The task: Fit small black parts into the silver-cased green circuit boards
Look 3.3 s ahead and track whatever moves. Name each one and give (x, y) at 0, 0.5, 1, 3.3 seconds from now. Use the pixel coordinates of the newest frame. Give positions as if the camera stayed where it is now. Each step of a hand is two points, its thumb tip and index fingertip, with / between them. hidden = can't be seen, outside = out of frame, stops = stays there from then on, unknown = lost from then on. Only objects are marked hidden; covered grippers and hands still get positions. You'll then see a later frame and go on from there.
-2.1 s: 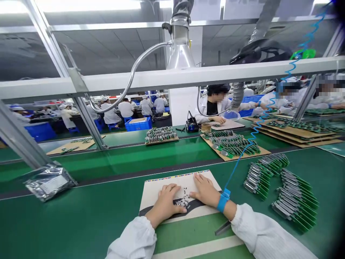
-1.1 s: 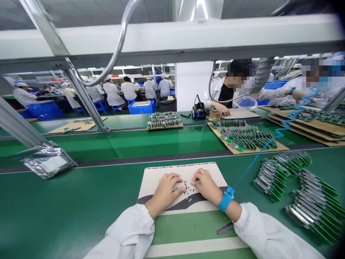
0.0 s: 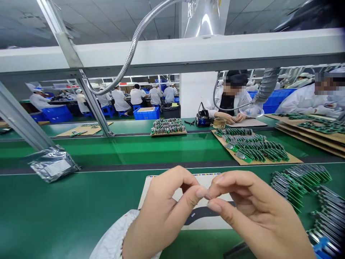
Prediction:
left hand: (204, 187)/(200, 201) (200, 190)/(195, 211) (197, 194)/(194, 220) (183, 190)/(189, 211)
right hand: (212, 196)/(214, 190) (213, 204)/(220, 195) (217, 202)/(226, 215) (237, 183)/(237, 176)

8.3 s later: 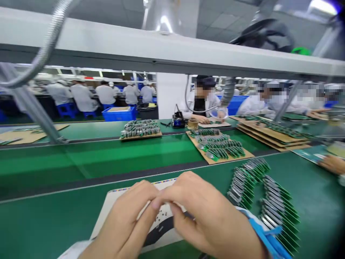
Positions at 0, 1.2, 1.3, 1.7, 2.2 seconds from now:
left hand: (156, 205)/(162, 214) (156, 205)/(163, 221) (157, 205)/(162, 222) (157, 202)/(159, 220) (155, 202)/(155, 224)
right hand: (173, 206)/(154, 207) (175, 206)/(163, 206) (176, 206)/(163, 205) (174, 205)/(159, 205) (174, 202)/(165, 226)

